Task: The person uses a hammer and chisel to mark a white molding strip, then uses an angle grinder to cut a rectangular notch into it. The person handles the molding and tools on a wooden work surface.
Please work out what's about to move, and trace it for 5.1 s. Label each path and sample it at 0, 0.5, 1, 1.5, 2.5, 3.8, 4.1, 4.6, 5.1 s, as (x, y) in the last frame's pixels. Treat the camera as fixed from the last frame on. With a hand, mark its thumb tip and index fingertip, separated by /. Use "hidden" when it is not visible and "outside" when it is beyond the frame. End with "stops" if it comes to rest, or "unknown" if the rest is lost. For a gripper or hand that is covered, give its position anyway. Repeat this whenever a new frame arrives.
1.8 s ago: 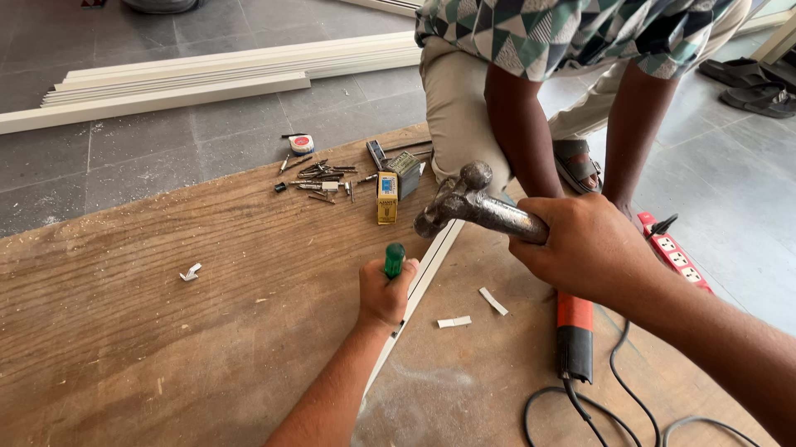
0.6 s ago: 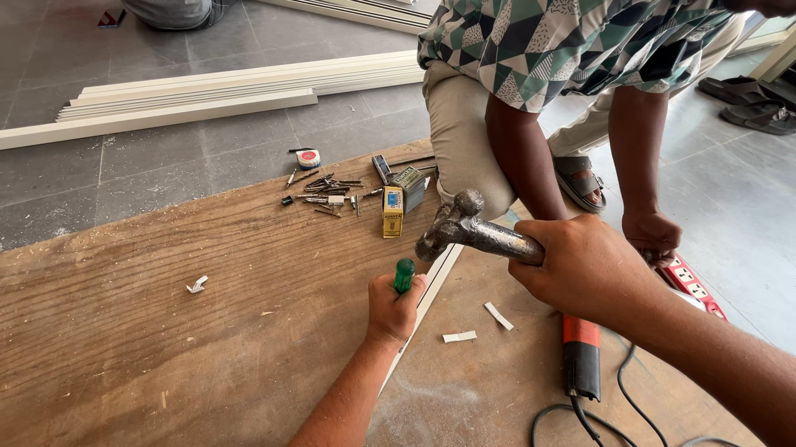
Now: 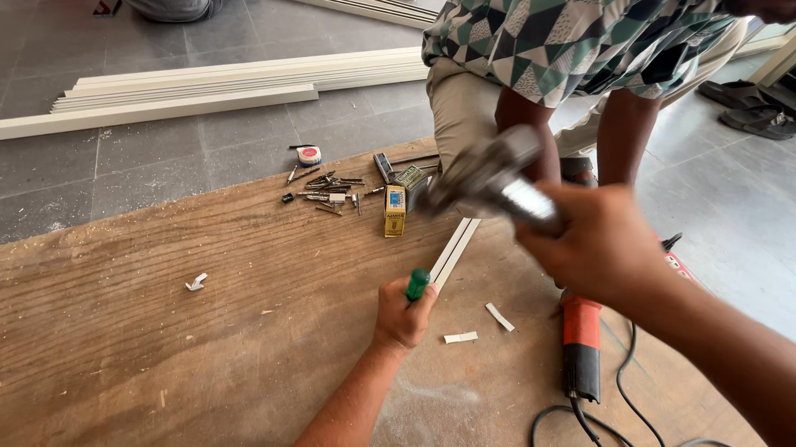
steel ball-peen hammer: (529, 202) (546, 197) (498, 255) (513, 218) (495, 251) (504, 296) (499, 274) (513, 246) (521, 274)
green-handled screwdriver used as a chisel: (417, 288) (409, 289) (411, 289) (410, 294) (407, 291) (398, 306) (388, 301) (392, 310) (366, 358)
left hand: (432, 285)/(423, 308) (427, 284)/(414, 310) (430, 284)/(416, 308) (428, 286)/(416, 308) (426, 286)/(415, 308) (416, 303)/(405, 321) (409, 295)/(401, 317) (412, 300)/(403, 323) (389, 340)/(384, 359)
right hand: (521, 236)/(522, 220) (521, 224)/(538, 234) (500, 261)/(510, 249) (523, 241)/(535, 231) (504, 265)/(502, 244) (511, 300)/(517, 295) (507, 296)/(528, 290) (531, 267)/(547, 262) (529, 297)/(535, 280)

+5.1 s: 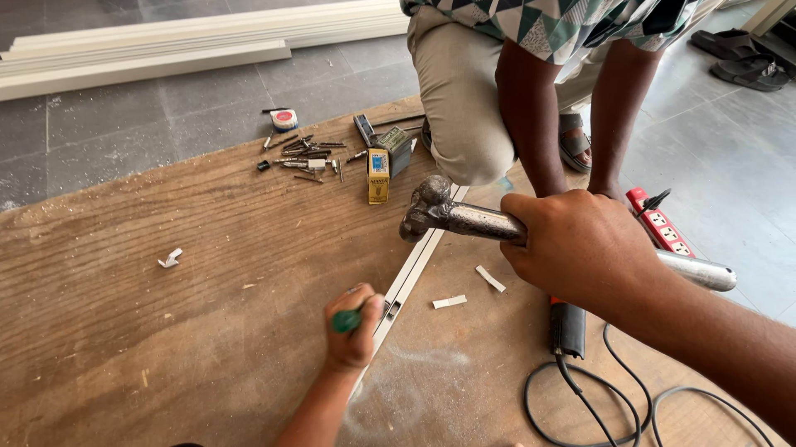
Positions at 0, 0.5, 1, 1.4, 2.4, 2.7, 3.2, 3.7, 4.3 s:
steel ball-peen hammer: (504, 226) (466, 257) (413, 325) (411, 413) outside outside outside outside hidden
green-handled screwdriver used as a chisel: (352, 319) (325, 367) (343, 386) (345, 386) (353, 377) (352, 381) (344, 385) (351, 385) (357, 386)
left hand: (374, 300)/(370, 320) (347, 341)/(353, 357) (361, 362)/(362, 366) (367, 358)/(365, 368) (369, 352)/(373, 362) (372, 355)/(370, 363) (364, 362)/(364, 372) (370, 360)/(370, 368) (373, 358)/(373, 364)
right hand: (512, 248)/(518, 232) (476, 277)/(484, 262) (405, 363)/(415, 325) outside/(437, 424) outside outside/(413, 437) (487, 441)/(495, 399) (478, 438)/(479, 395) outside/(458, 412)

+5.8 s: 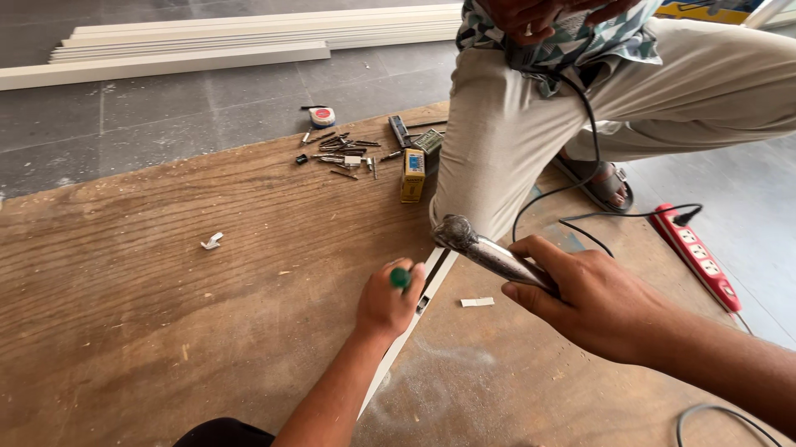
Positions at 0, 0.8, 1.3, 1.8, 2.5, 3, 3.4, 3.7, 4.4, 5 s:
steel ball-peen hammer: (507, 263) (501, 231) (532, 206) (525, 215) (504, 213) (540, 201) (545, 189) (549, 176) (565, 207) (600, 341)
green-handled screwdriver used as a chisel: (400, 279) (444, 254) (453, 248) (457, 271) (433, 259) (471, 236) (468, 233) (474, 225) (388, 341) (607, 309)
left hand: (418, 264)/(409, 289) (439, 248)/(428, 275) (434, 243)/(426, 271) (428, 260)/(416, 283) (422, 247)/(421, 276) (452, 235)/(445, 258) (447, 233)/(440, 259) (450, 228)/(444, 256) (365, 299)/(360, 321) (517, 361)/(512, 345)
right hand: (509, 294)/(520, 268) (504, 258)/(524, 247) (521, 236)/(542, 223) (513, 246)/(534, 228) (503, 242)/(530, 239) (551, 228)/(570, 217) (537, 219)/(565, 223) (533, 206)/(556, 195) (547, 230)/(564, 212) (583, 335)/(591, 344)

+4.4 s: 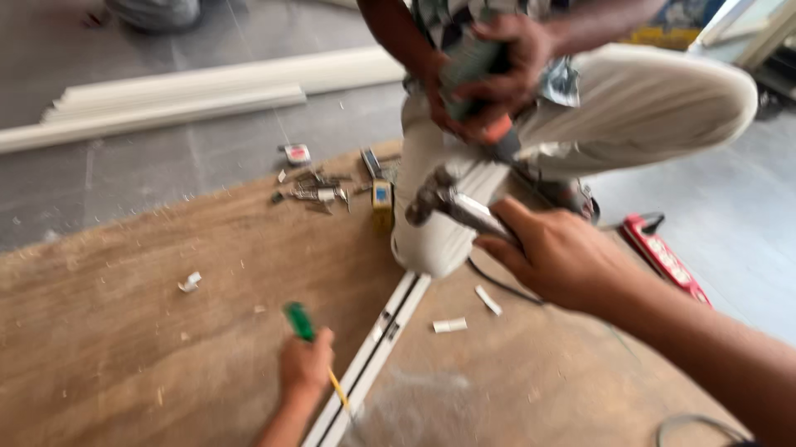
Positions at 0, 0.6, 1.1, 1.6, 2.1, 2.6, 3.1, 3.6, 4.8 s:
steel ball-peen hammer: (480, 219) (574, 347) (589, 359) stops
green-handled screwdriver used as a chisel: (321, 363) (540, 315) stops
pair of white notched molding strips: (387, 328) (387, 328) (389, 323) (385, 329) (388, 324) (392, 317) (389, 317) (357, 325) hidden
small bent white offcut: hidden hidden (380, 321) (378, 317) (287, 283) stops
left hand: (332, 322)/(329, 345) (491, 374)/(486, 358) (373, 339)/(365, 337) (372, 316)/(372, 317) (380, 330)/(378, 316) (385, 336)/(383, 327) (392, 350)/(362, 319) (326, 389)/(312, 368) unknown
right hand: (477, 242)/(496, 222) (559, 342)/(569, 351) (468, 311)/(474, 310) (458, 319)/(462, 315) (440, 324)/(445, 319) (445, 329)/(450, 324) (464, 331)/(468, 326) (493, 331)/(495, 324) (477, 358)/(477, 352)

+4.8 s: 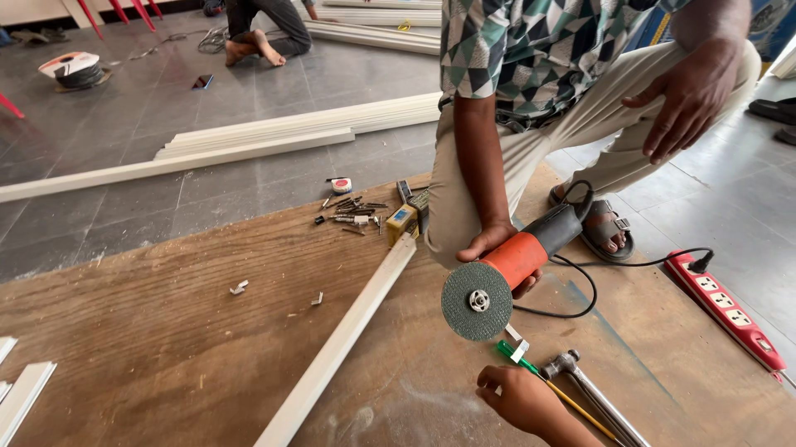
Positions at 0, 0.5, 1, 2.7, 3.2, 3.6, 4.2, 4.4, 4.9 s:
pair of white notched molding strips: hidden hidden hidden outside outside (69, 99) (121, 82) (74, 80) (153, 105)
right hand: (482, 390)/(485, 385) (496, 318)/(487, 321) (542, 318)/(559, 296) outside (60, 190)/(75, 128) (110, 153)/(101, 102) (153, 158)/(158, 117) (111, 109)/(100, 69) (172, 138)/(190, 67)

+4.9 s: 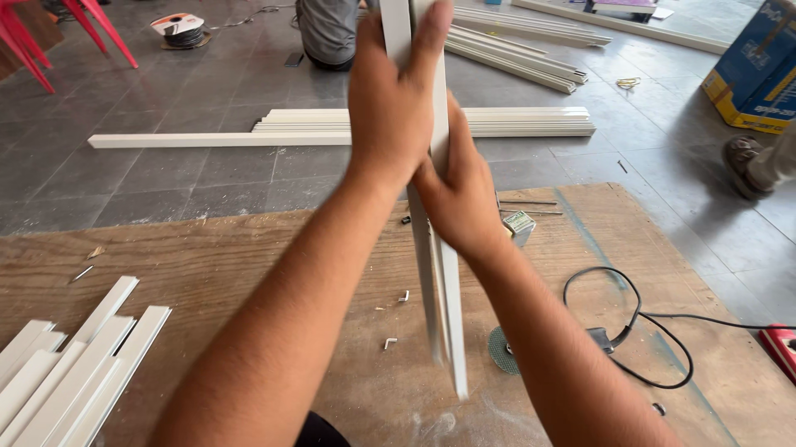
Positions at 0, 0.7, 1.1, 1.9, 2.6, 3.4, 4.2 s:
pair of white notched molding strips: (425, 124) (419, 241) (423, 259) (414, 300) (421, 304) (433, 315) (423, 302)
orange and black angle grinder: (510, 349) (510, 349) (510, 349) (510, 349) (510, 349) (510, 349) (571, 308)
left hand: (439, 17)/(416, 12) (433, 277)/(440, 289) (425, 324)/(414, 305) (377, 305)/(367, 291) (447, 361)/(437, 323) (469, 401)/(454, 349) (446, 412)/(435, 373)
right hand: (412, 148)/(439, 89) (437, 326)/(452, 299) (454, 357)/(463, 323) (459, 401)/(465, 370) (445, 418)/(457, 382) (473, 414)/(481, 389) (573, 364)/(558, 328)

